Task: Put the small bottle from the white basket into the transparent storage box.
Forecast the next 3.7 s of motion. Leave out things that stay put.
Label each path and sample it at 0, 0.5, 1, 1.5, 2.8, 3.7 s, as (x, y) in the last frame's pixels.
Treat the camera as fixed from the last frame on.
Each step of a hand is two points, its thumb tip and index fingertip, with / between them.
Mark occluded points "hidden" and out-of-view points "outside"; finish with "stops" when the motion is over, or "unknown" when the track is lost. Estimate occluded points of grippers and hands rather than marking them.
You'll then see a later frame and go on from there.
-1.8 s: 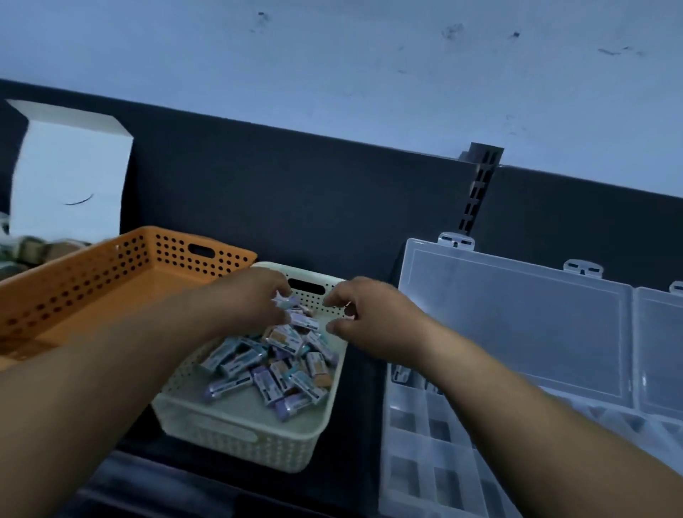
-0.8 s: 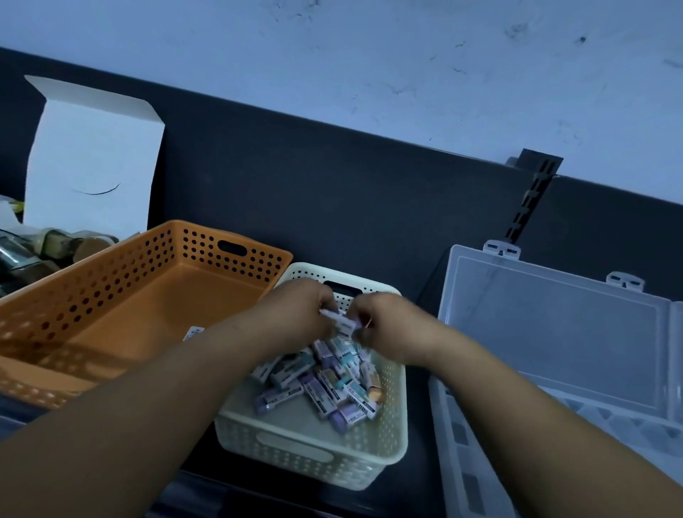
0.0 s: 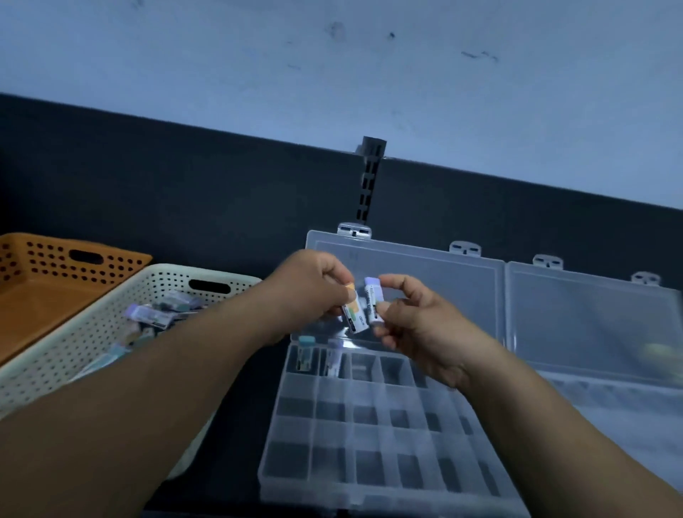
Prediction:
small bottle with orange cap: (353, 309) (374, 349) (365, 365) (363, 362) hidden hidden
small bottle with purple cap: (374, 299) (404, 357) (395, 366) (395, 368) hidden hidden
small bottle with purple cap: hidden hidden hidden hidden (149, 314) (160, 297)
left hand: (351, 296)/(352, 290) (372, 327)/(379, 334) (365, 341)/(371, 342) (360, 338)/(363, 314) (135, 348)/(134, 328) (125, 329)/(129, 289)
right hand: (374, 309)/(369, 286) (399, 337)/(404, 350) (392, 351)/(396, 364) (383, 337)/(377, 325) (131, 349)/(146, 291) (179, 310)/(164, 313)

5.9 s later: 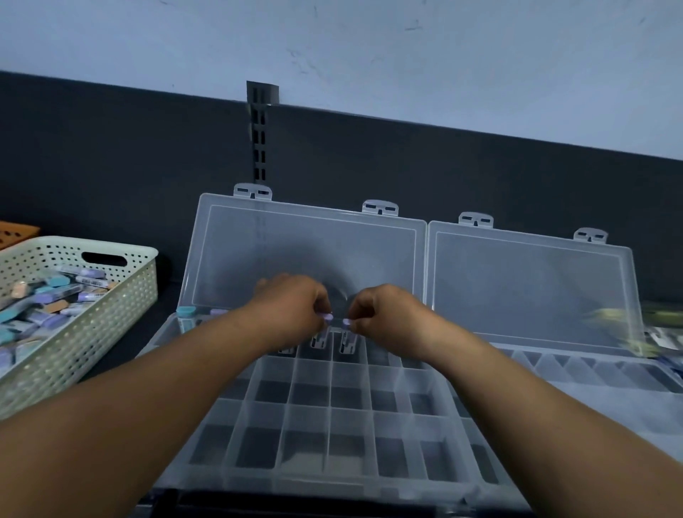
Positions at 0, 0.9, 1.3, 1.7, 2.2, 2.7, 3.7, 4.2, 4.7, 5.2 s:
small bottle with teal cap: hidden (404, 286) (396, 290) (390, 314) (381, 337) (383, 344) hidden hidden hidden (385, 343)
left hand: (333, 314)/(330, 315) (391, 287)/(389, 307) (384, 286)/(387, 274) (380, 291)/(394, 289) (349, 369)/(333, 318) (349, 367)/(337, 310) (46, 323)/(47, 246) outside outside outside
right hand: (342, 318)/(348, 326) (441, 204)/(397, 241) (399, 268)/(393, 275) (390, 304)/(381, 298) (385, 326)/(382, 332) (386, 337)/(382, 337) (75, 306)/(85, 255) outside/(24, 329) outside outside

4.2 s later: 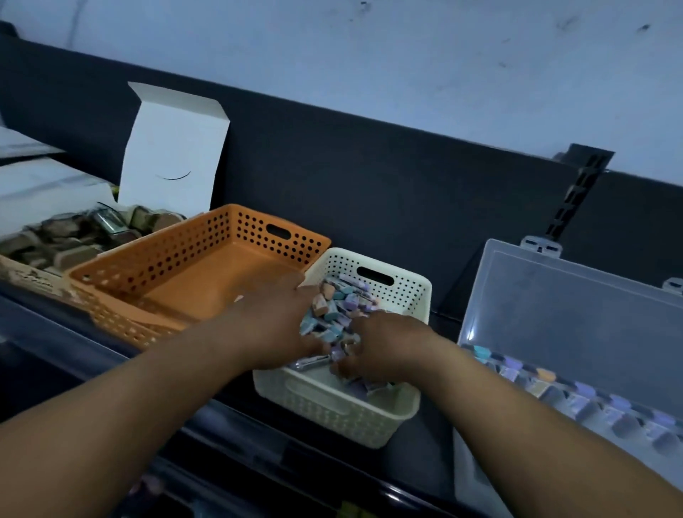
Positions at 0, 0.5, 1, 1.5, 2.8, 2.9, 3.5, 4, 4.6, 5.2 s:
small bottle with purple cap: hidden hidden (379, 283) (531, 303) outside outside outside outside stops
small bottle with teal cap: hidden hidden hidden (494, 348) outside outside outside outside outside outside
small bottle with orange cap: hidden hidden hidden (496, 311) outside outside outside outside outside outside
left hand: (336, 345)/(325, 278) (336, 341)/(328, 276) (339, 307)/(340, 279) (486, 324)/(494, 330) outside outside outside outside outside outside
right hand: (330, 363)/(348, 332) (328, 364)/(335, 354) (362, 309)/(359, 291) (483, 318)/(483, 294) outside outside outside outside outside outside

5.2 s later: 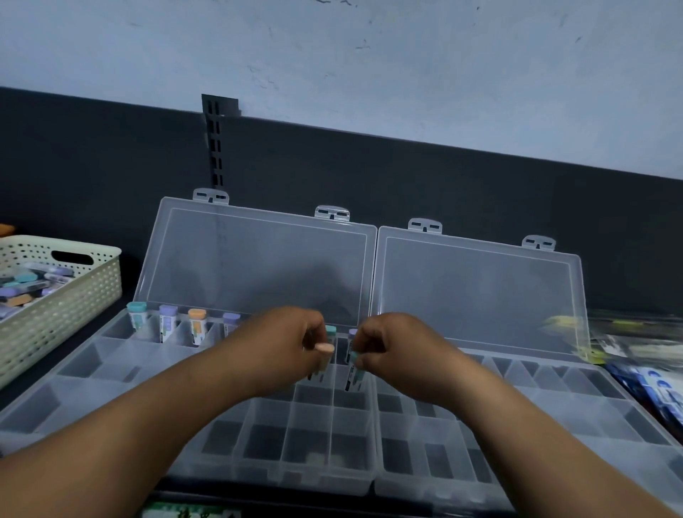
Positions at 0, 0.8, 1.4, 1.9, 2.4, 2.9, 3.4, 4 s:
small bottle with orange cap: (320, 361) (315, 374) (295, 373) stops
small bottle with teal cap: hidden hidden hidden hidden hidden hidden outside (130, 260)
small bottle with orange cap: hidden hidden hidden hidden hidden hidden outside (87, 277)
left hand: (332, 351)/(329, 351) (329, 364)/(327, 345) (172, 306)/(177, 274) outside outside outside outside (53, 243)/(70, 244)
right hand: (351, 354)/(349, 354) (344, 360)/(345, 346) (177, 300)/(184, 281) outside/(11, 251) outside outside outside (134, 256)/(120, 261)

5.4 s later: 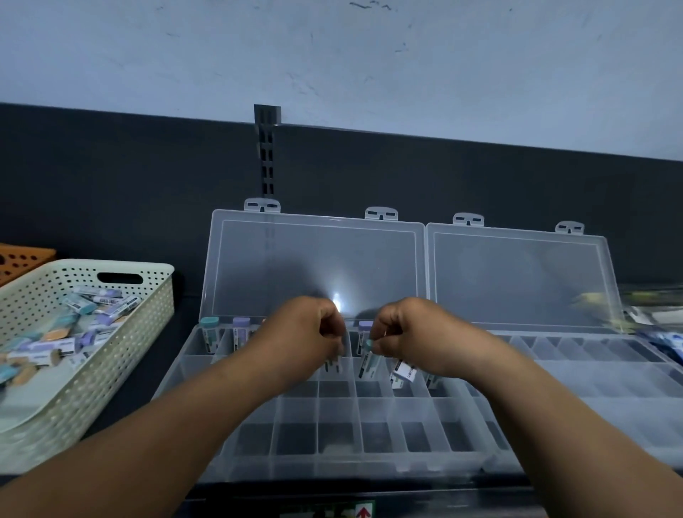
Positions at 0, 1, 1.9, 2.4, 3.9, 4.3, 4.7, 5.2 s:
small bottle with teal cap: (369, 360) (364, 378) stops
small bottle with orange cap: (333, 360) (335, 374) stops
small bottle with purple cap: (403, 373) hidden (290, 347) (297, 373) hidden hidden hidden hidden
small bottle with purple cap: hidden hidden hidden hidden hidden hidden (6, 344) outside
left hand: (342, 342)/(347, 338) (353, 321)/(347, 325) (266, 391)/(264, 342) (265, 388)/(265, 337) outside/(5, 315) outside/(3, 309) outside outside/(8, 290)
right hand: (366, 344)/(369, 345) (339, 295)/(336, 306) (285, 327)/(292, 335) (291, 356)/(296, 361) (25, 365)/(29, 341) (43, 361)/(34, 344) (34, 361)/(27, 341) (17, 311)/(19, 289)

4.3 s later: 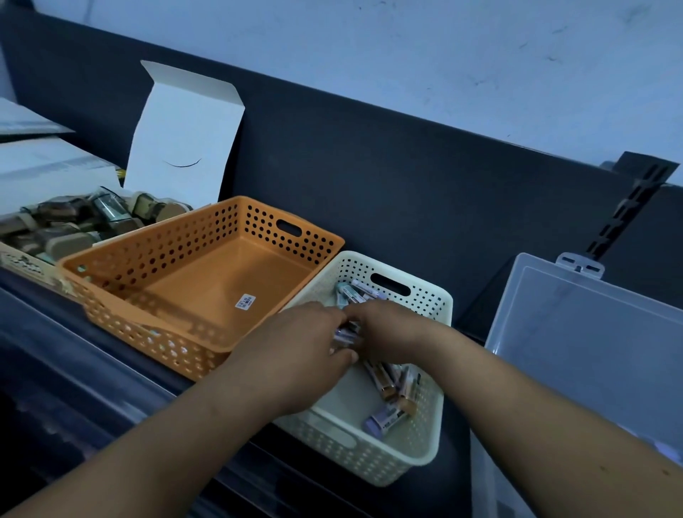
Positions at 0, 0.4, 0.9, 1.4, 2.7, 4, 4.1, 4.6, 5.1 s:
small bottle with orange cap: hidden hidden (391, 296) (589, 362) (596, 481) stops
small bottle with purple cap: hidden (350, 335) (420, 304) outside outside (551, 448) (539, 449) (573, 477) (573, 477)
small bottle with orange cap: hidden hidden (438, 300) (654, 342) outside (666, 423) (664, 428) (663, 436) (642, 408)
small bottle with barcode label: hidden hidden hidden hidden hidden (668, 446) (667, 453) (665, 462) outside
left hand: (363, 341)/(359, 304) (360, 339)/(353, 305) (394, 305)/(403, 303) (564, 343)/(578, 352) outside (537, 417)/(551, 415) (528, 420)/(539, 421) (573, 410)/(593, 392) (623, 379)/(640, 380)
right hand: (344, 351)/(331, 328) (346, 352)/(347, 332) (405, 326)/(403, 301) (637, 349)/(658, 353) outside (665, 424)/(658, 419) (667, 430)/(656, 422) (661, 435)/(649, 426) outside

